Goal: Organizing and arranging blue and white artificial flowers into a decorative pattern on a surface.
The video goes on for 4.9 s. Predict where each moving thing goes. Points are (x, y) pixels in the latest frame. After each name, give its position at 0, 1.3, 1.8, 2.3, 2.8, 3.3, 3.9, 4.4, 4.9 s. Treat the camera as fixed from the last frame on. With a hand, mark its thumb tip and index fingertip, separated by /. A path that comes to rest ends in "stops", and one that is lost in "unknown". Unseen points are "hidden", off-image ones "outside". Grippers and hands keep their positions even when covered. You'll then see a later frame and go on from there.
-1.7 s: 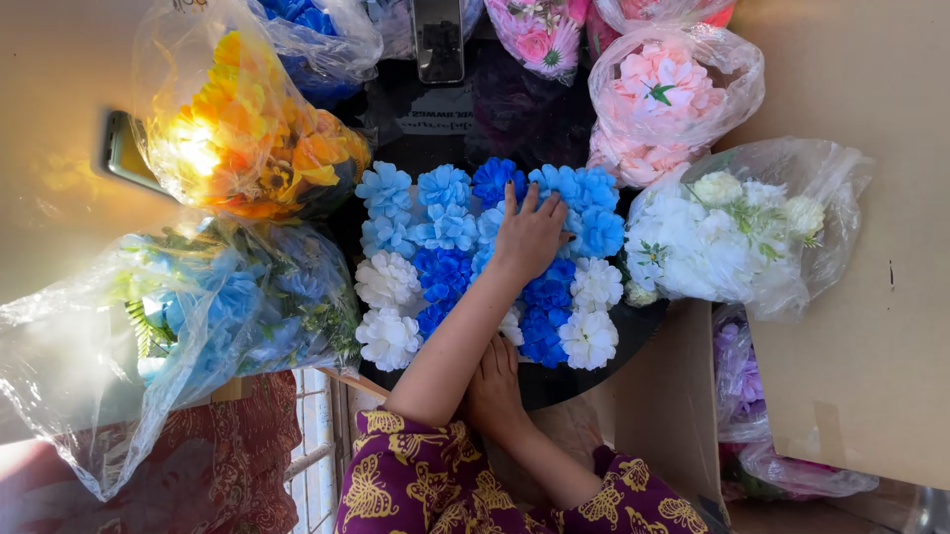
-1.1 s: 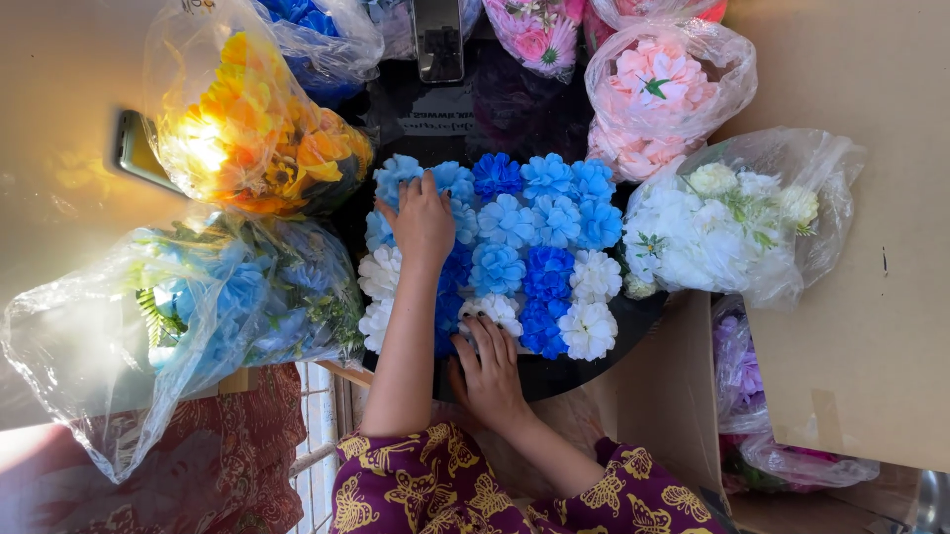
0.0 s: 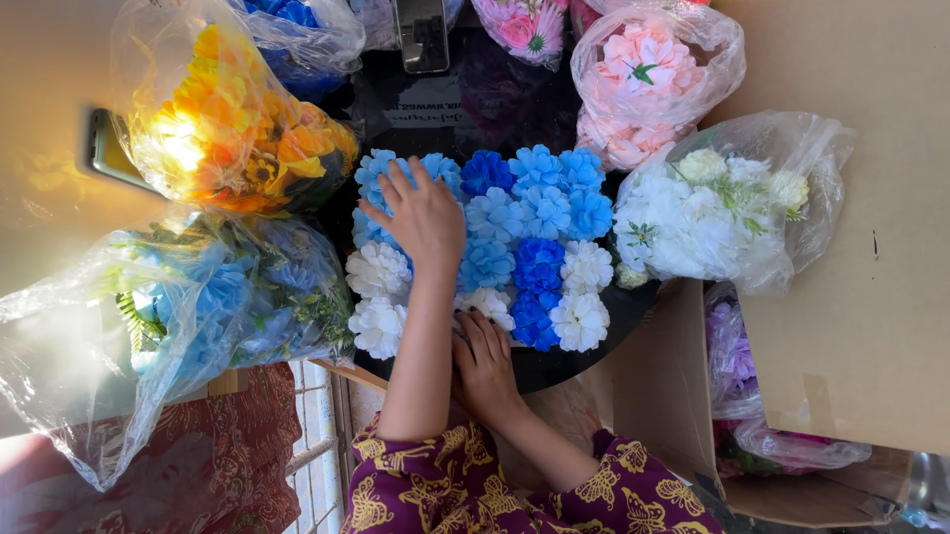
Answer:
left hand: (435, 179)/(413, 162) (450, 338)/(433, 317) (436, 340)/(434, 317) (432, 340)/(433, 315) (433, 342)/(435, 318) (432, 344)/(435, 318) (477, 341)/(489, 327) (483, 330)/(493, 327) (506, 351)/(489, 321)
right hand: (449, 344)/(450, 329) (478, 340)/(474, 318) (519, 324)/(497, 318) (505, 341)/(492, 344) (491, 340)/(481, 337) (504, 358)/(514, 330) (533, 352)/(535, 337) (509, 335)/(536, 312) (512, 335)/(536, 311)

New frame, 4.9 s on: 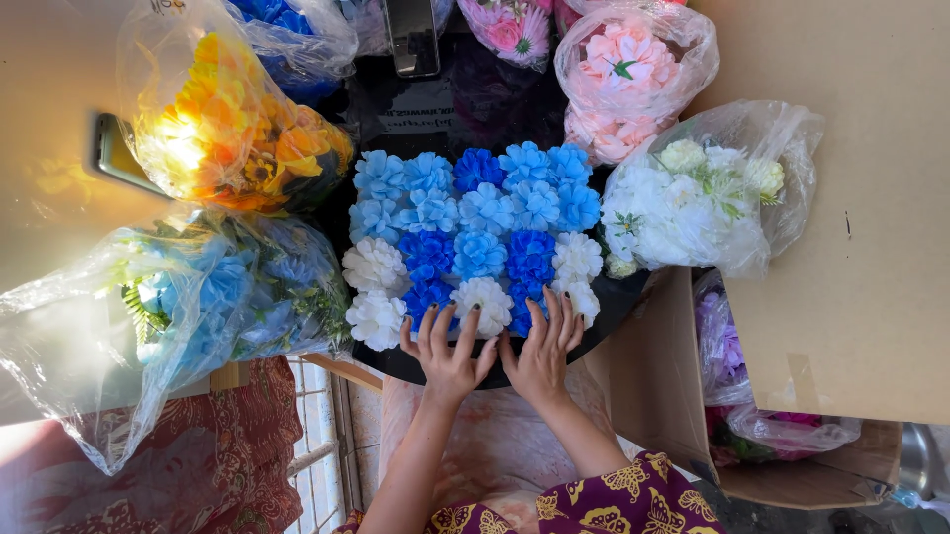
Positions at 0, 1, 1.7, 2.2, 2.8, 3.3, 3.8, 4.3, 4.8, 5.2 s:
left hand: (496, 337)/(479, 308) (460, 284)/(450, 274) (416, 257)/(404, 234) (414, 258)/(406, 256) (407, 267)/(401, 250) (443, 242)/(433, 220) (438, 237)/(440, 232) (411, 235)/(403, 226) (434, 205)/(430, 196) (440, 207)/(434, 197)

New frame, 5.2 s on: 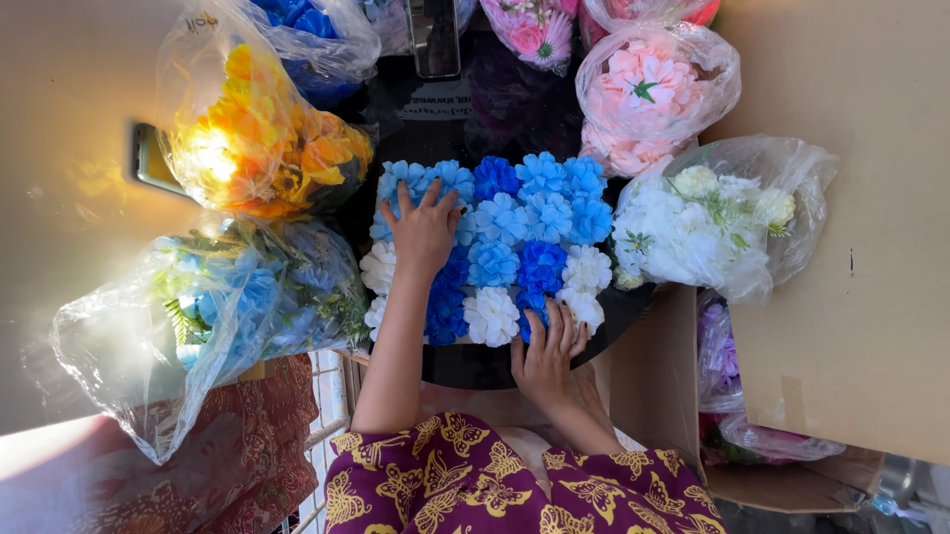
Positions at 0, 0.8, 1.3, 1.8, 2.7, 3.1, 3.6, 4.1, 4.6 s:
white artificial flower: (383, 267) (383, 267) (383, 267) (396, 267) (411, 268) (400, 262) stops
left hand: (461, 206)/(454, 195) (394, 326)/(387, 302) (395, 307)/(397, 280) (402, 277)/(409, 276) (397, 273)/(391, 262) (387, 284)/(378, 241) (472, 279)/(467, 263) (434, 332)/(438, 320) (428, 336)/(428, 318)
right hand: (517, 330)/(526, 308) (525, 323)/(536, 295) (545, 298)/(546, 267) (547, 302)/(550, 274) (543, 299)/(542, 271) (542, 299)/(546, 265) (534, 295)/(527, 268) (532, 293)/(549, 270) (532, 294)/(543, 266)

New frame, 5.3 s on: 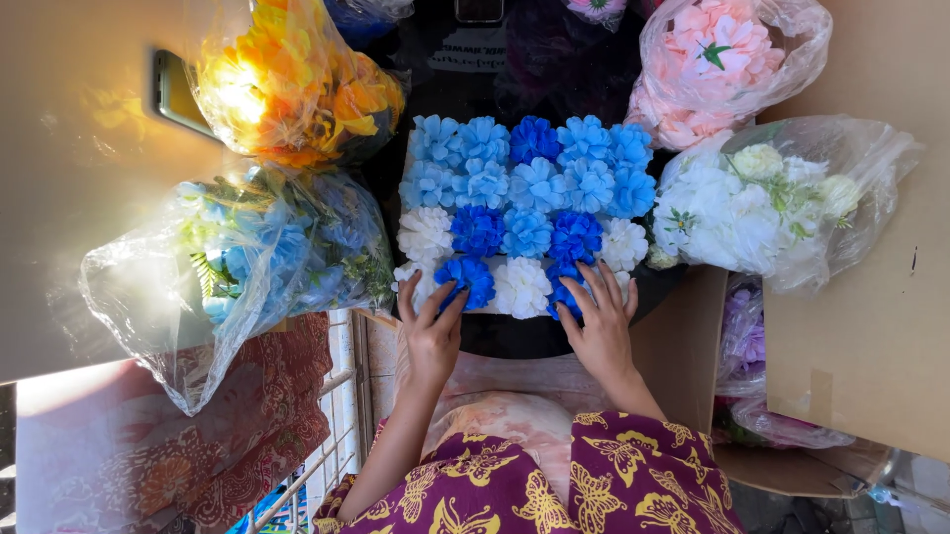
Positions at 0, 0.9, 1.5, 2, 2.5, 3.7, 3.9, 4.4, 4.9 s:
left hand: (460, 299)/(471, 292) (471, 294)/(477, 289) (456, 295)/(463, 290) (465, 296)/(474, 293) (464, 295)/(471, 287) (491, 309)/(475, 284) (484, 306)/(476, 284) (485, 309)/(478, 285) (534, 259)/(522, 236)
right hand: (557, 300)/(562, 278) (560, 300)/(561, 277) (558, 299)/(557, 275) (558, 300)/(557, 274) (559, 299)/(557, 274) (505, 324)/(507, 288) (514, 325)/(528, 277) (523, 327)/(551, 279) (536, 319)/(546, 286)

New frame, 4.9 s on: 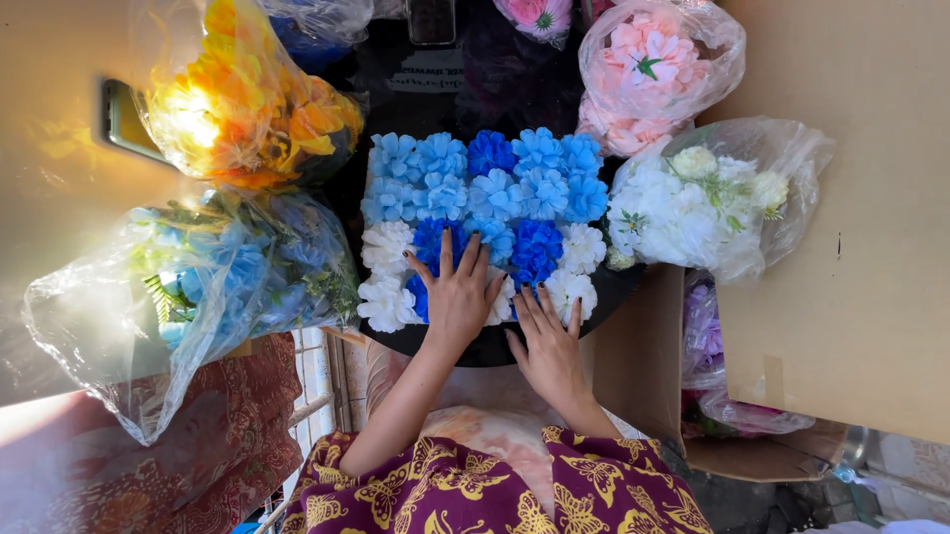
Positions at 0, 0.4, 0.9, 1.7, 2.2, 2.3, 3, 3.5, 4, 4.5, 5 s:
left hand: (500, 269)/(486, 247) (506, 270)/(492, 248) (454, 224)/(433, 199) (450, 193)/(407, 173) (408, 274)/(402, 247) (398, 308)/(401, 283) (416, 322)/(403, 300) (427, 280)/(398, 255) (394, 309)/(390, 288) (389, 308)/(371, 302) (370, 310)/(369, 313)
right hand: (506, 328)/(513, 295) (507, 321)/(513, 292) (509, 325)/(512, 294) (512, 323)/(514, 294) (524, 324)/(526, 295) (526, 321)/(527, 294) (460, 339)/(467, 313) (465, 339)/(469, 315) (461, 343)/(464, 316) (429, 347)/(420, 317) (433, 344)/(422, 320)

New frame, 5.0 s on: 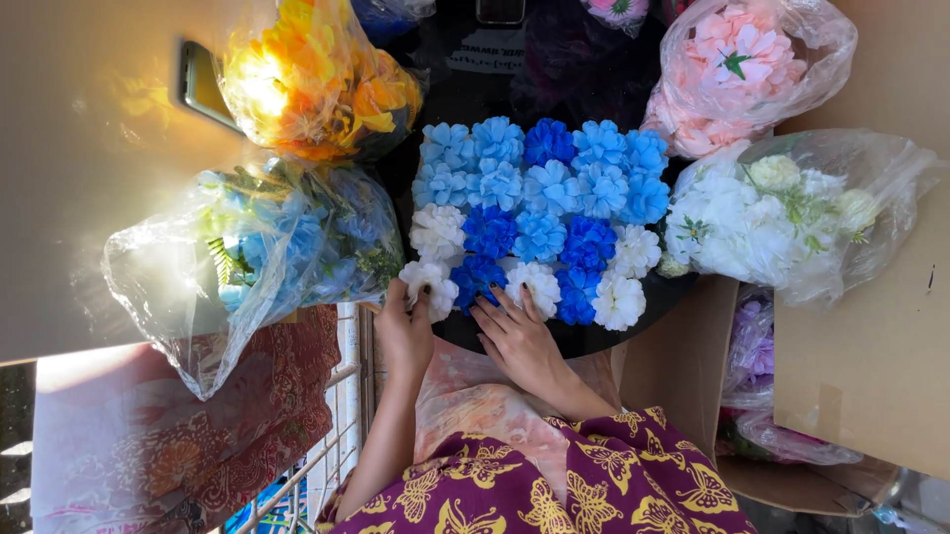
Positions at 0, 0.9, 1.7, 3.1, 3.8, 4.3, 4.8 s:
left hand: (420, 290)/(418, 292) (426, 293)/(416, 275) (482, 305)/(483, 284) (471, 300)/(484, 283) (471, 303)/(484, 284) (480, 294)/(495, 284) (493, 310)/(494, 286)
right hand: (478, 330)/(470, 305) (485, 342)/(474, 319) (494, 248)/(491, 226) (517, 207)/(499, 193) (555, 171)/(548, 160) (561, 220)/(565, 202) (580, 312)/(579, 296)

